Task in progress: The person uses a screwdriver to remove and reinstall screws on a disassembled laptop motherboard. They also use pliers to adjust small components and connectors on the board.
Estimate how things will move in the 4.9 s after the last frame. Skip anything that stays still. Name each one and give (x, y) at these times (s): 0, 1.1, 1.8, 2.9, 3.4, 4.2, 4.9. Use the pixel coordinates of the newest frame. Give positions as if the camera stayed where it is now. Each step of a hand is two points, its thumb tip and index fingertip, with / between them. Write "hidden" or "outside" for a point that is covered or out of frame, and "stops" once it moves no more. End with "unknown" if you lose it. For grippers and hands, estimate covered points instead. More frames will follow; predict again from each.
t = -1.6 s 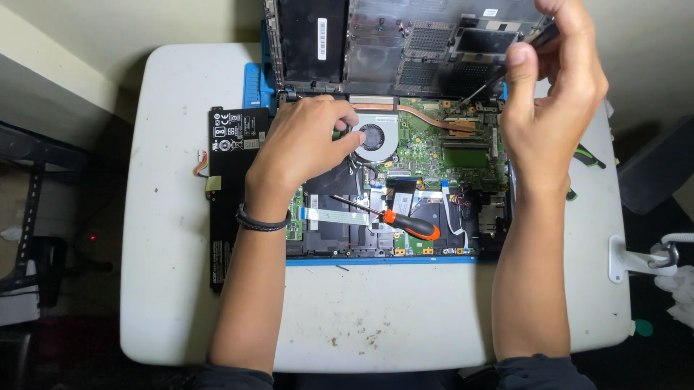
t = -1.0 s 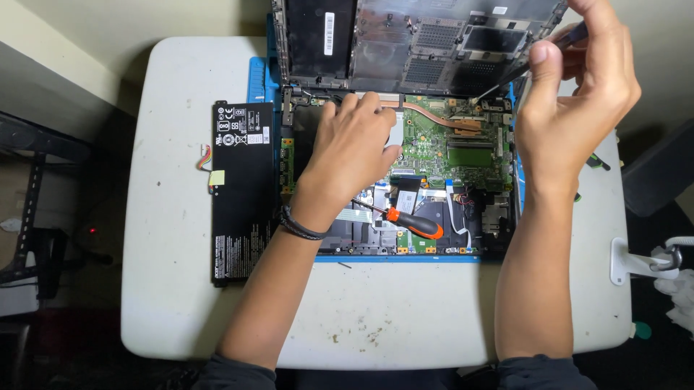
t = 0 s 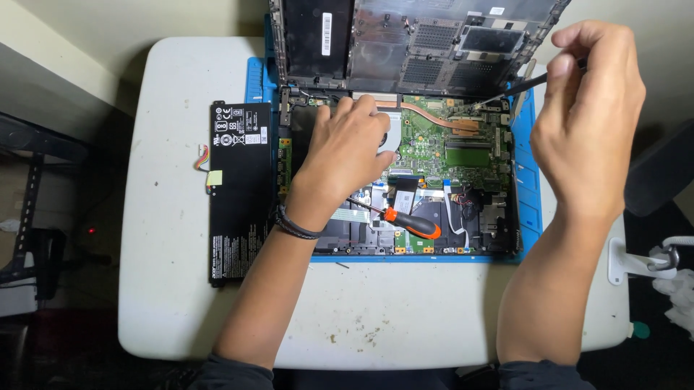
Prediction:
black precision screwdriver with blue cap: (540, 80) (589, 88) (584, 91) (577, 90) (584, 72) (570, 61) (581, 66)
left hand: (391, 156)/(378, 142) (392, 157)/(378, 143) (392, 158)/(378, 144) (392, 158)/(379, 142) (392, 157)/(377, 144) (419, 149)/(415, 121) (400, 155)/(390, 136)
right hand: (574, 58)/(566, 45) (622, 55)/(636, 68) (616, 64)/(631, 70) (599, 71)/(619, 76) (600, 58)/(628, 43) (576, 32)/(608, 16) (614, 48)/(609, 33)

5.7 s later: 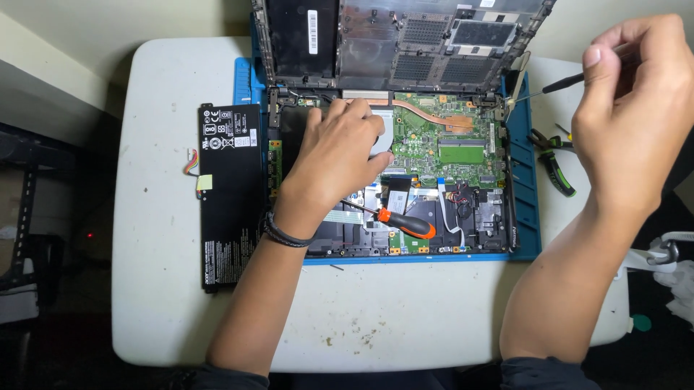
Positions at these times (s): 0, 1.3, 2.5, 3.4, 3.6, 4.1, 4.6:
black precision screwdriver with blue cap: (575, 79) (577, 88) (593, 99) (574, 99) (568, 104) (581, 98) (579, 102)
right hand: (609, 54)/(607, 54) (602, 65)/(618, 66) (618, 70)/(634, 72) (584, 78)/(616, 78) (584, 87)/(597, 93) (597, 69)/(629, 78) (594, 85)/(616, 85)

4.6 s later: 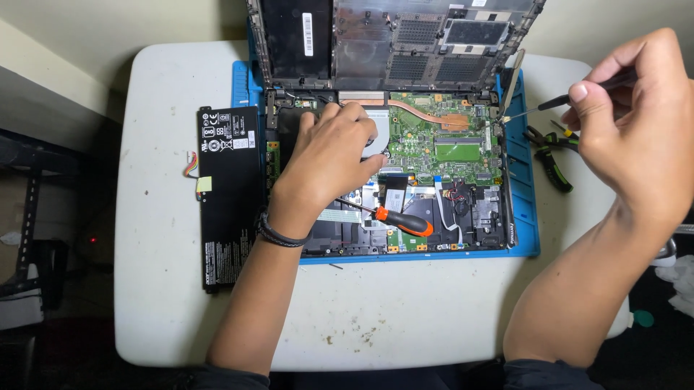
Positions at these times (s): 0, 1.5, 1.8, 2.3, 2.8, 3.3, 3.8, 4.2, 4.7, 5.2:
black precision screwdriver with blue cap: (570, 97) (570, 84) (568, 92) (573, 95) (572, 105) (567, 105) (568, 106) (605, 104) (523, 116) (438, 116)
left hand: (384, 158)/(370, 148) (384, 159)/(369, 150) (384, 159)/(370, 147) (383, 160)/(369, 149) (383, 159)/(369, 149) (383, 160)/(370, 147) (383, 160)/(369, 147) (382, 160)/(369, 148) (431, 153)/(436, 104) (392, 137)/(398, 144)
right hand: (585, 80)/(606, 80) (595, 53)/(605, 53) (606, 83)/(603, 55) (598, 60)/(611, 72) (594, 88)/(596, 74) (585, 96)/(595, 78) (578, 91)/(590, 83) (637, 73)/(644, 65) (548, 87)/(574, 72) (474, 176)/(476, 167)

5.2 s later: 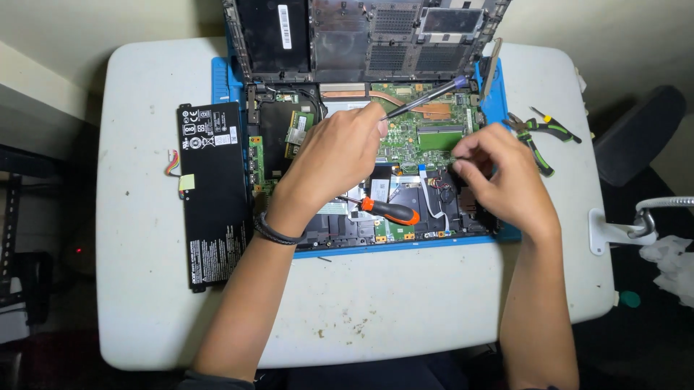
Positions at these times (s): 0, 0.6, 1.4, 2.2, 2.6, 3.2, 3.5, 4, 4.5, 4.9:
black precision screwdriver with blue cap: (418, 102) (427, 133) (421, 137) (419, 138) stops
left hand: (373, 125)/(381, 132) (394, 153)/(393, 152) (390, 169)/(396, 141) (390, 168)/(394, 139) stops
right hand: (457, 162)/(459, 153) (441, 188)/(435, 180) (446, 184)/(453, 186) (443, 179)/(454, 189) (440, 177)/(455, 188) (442, 183)/(450, 192) (443, 179)/(450, 190) (442, 178)/(449, 184) (443, 181)/(452, 187) (498, 152)/(494, 168)

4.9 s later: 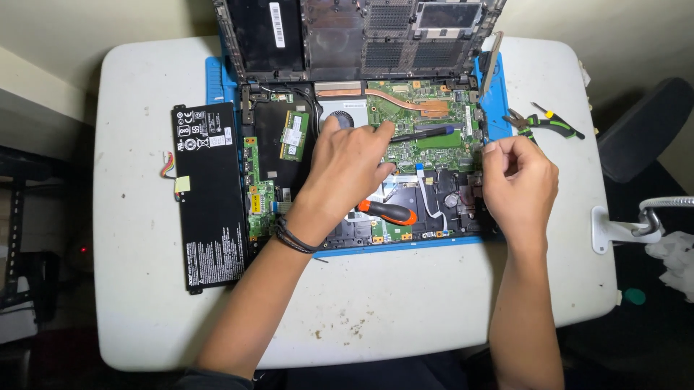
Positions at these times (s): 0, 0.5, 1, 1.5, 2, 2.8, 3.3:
black precision screwdriver with blue cap: (410, 136) (426, 152) (421, 140) (346, 97) (350, 101) (365, 94) (364, 88)
left hand: (384, 169)/(388, 135) (387, 163)/(392, 144) (392, 167)/(382, 142) (346, 139)/(320, 101) (352, 152)/(325, 81) (355, 146)/(327, 78) (356, 142)/(322, 79)
right hand: (496, 150)/(492, 167) (448, 170)/(456, 145) (445, 163)/(454, 161) (454, 170)/(482, 146) (452, 170)/(482, 143) (455, 172)/(480, 140) (453, 171)/(480, 131)

